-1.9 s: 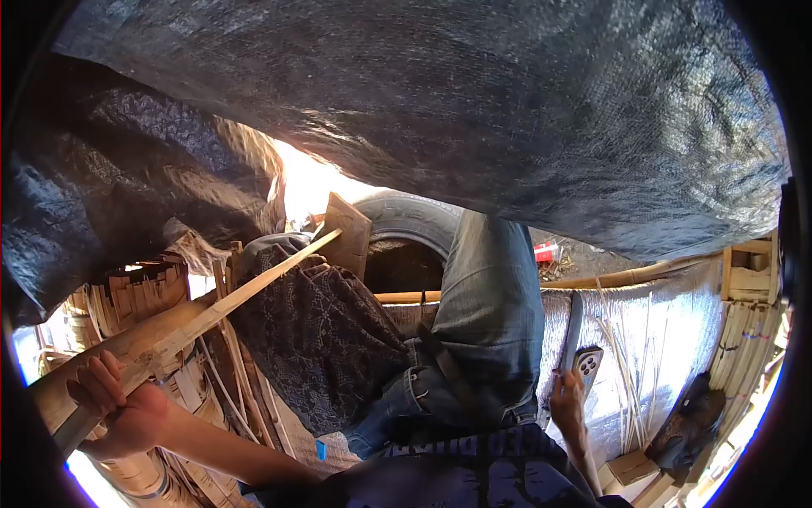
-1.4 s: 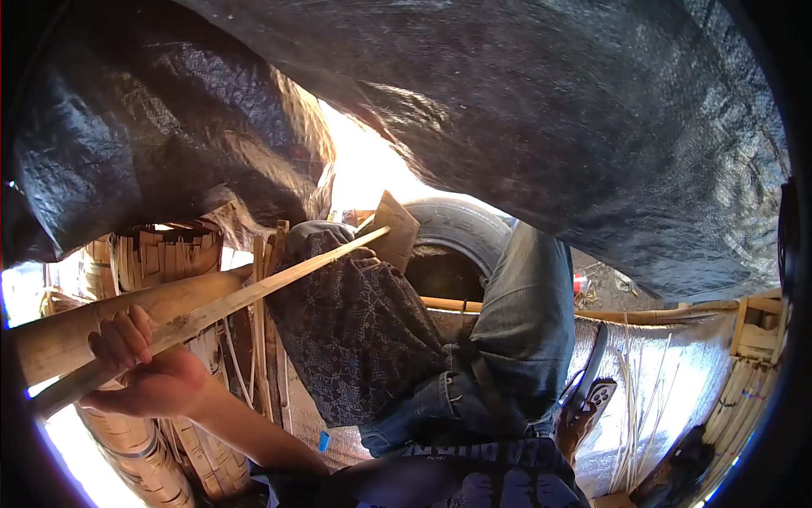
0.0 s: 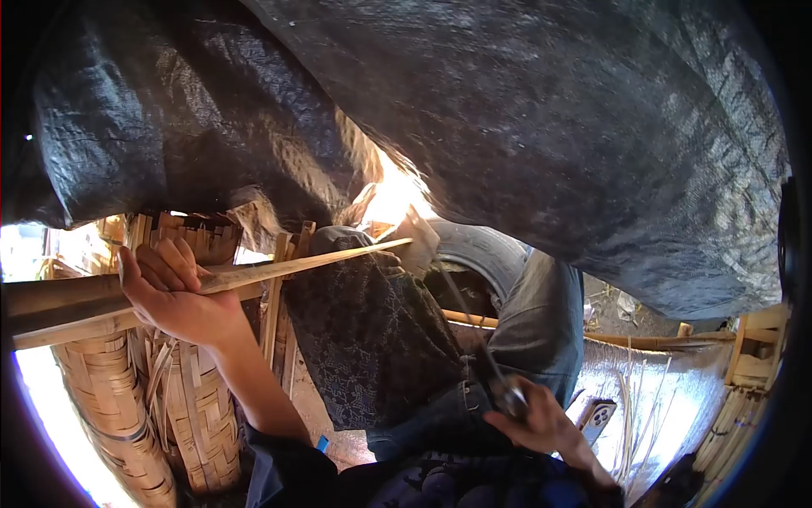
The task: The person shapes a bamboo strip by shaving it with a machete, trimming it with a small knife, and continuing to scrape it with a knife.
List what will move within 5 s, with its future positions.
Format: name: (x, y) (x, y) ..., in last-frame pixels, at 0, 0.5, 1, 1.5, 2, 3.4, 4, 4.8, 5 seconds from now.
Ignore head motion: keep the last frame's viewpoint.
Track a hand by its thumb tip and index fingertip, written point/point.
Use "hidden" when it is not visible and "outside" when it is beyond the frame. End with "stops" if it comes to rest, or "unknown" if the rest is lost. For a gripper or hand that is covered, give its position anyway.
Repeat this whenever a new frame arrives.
long tapered bamboo strip: (231, 279) (231, 273) (243, 274) (250, 278) (253, 287) (271, 274) (265, 259) (265, 257) (268, 272)
long-bladed machete: (472, 330) (380, 276) (384, 250) (382, 238) (376, 247) (391, 240) (394, 258) (391, 248) (423, 235)
left hand: (123, 248)/(158, 298) (119, 253)/(153, 289) (126, 252)/(156, 272) (119, 272)/(163, 304) (123, 293)/(164, 315) (127, 272)/(175, 292) (125, 248)/(155, 229) (124, 250)/(165, 257) (127, 268)/(163, 286)
right hand: (490, 423)/(509, 389) (429, 358)/(431, 342) (433, 345)/(433, 329) (433, 343)/(433, 328) (423, 349)/(421, 335) (435, 327)/(433, 316) (441, 331)/(438, 323) (445, 312)/(448, 312) (460, 301)/(466, 301)

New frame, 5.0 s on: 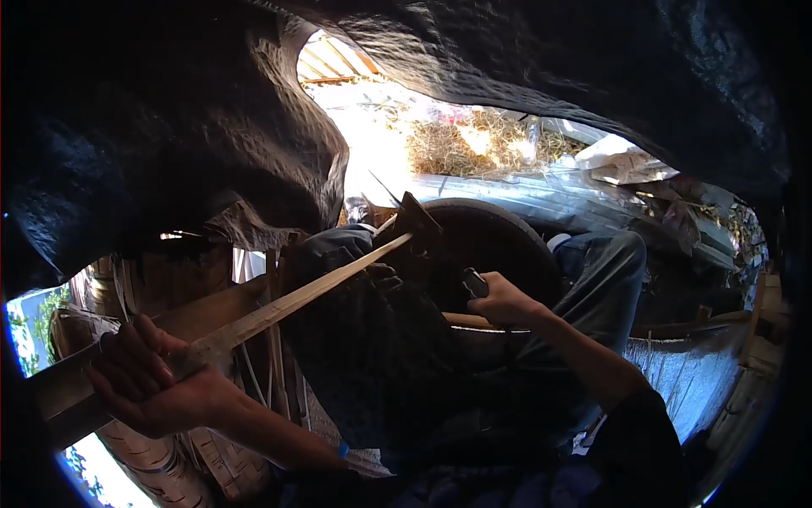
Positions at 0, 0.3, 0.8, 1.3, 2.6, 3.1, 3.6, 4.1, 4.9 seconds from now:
long tapered bamboo strip: (239, 331) (240, 328) (248, 314) (247, 321) (254, 327) (251, 337) (251, 327) (249, 325) (241, 327)
long-bladed machete: (424, 232) (388, 259) (382, 264) (375, 249) (367, 250) (382, 260) (371, 249) (364, 237) (397, 240)
left hand: (97, 364)/(133, 378) (92, 368)/(136, 397) (116, 332)/(171, 369) (124, 339)/(176, 373) (133, 341)/(184, 371) (137, 341)/(190, 375) (133, 335)/(183, 369) (132, 329)/(182, 366) (131, 331)/(176, 364)
right hand: (470, 306)/(477, 305) (447, 345)/(444, 342) (449, 345)/(442, 342) (439, 331)/(436, 324) (444, 339)/(443, 331) (449, 333)/(451, 326) (439, 322)/(441, 315) (437, 316)/(440, 310) (451, 310)/(447, 296)

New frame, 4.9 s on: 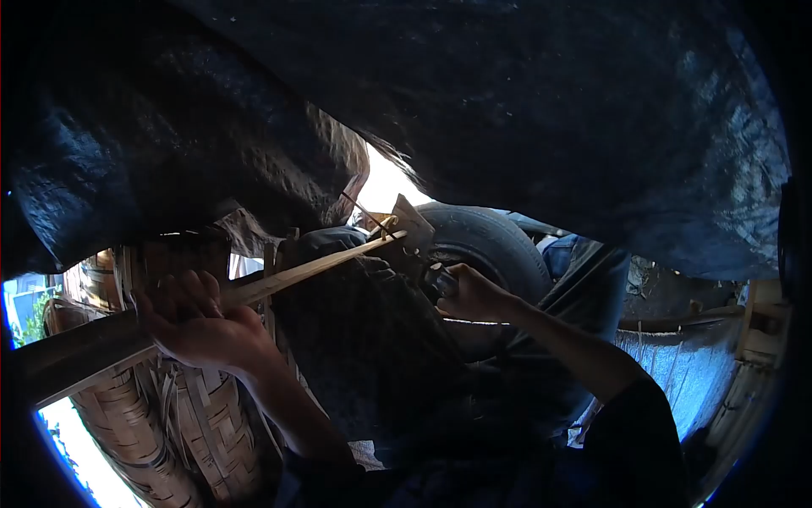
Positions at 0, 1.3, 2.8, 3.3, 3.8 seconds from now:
long-bladed machete: (392, 235) (415, 238) (379, 233) (380, 252) (366, 247)
left hand: (140, 290)/(181, 325) (170, 288)/(209, 313) (172, 288)/(207, 320) (233, 279)/(263, 312) (239, 297)/(261, 321)
right hand: (443, 300)/(439, 289) (463, 282)/(468, 266) (434, 325)/(441, 320) (446, 337)/(451, 318) (444, 333)/(444, 317)

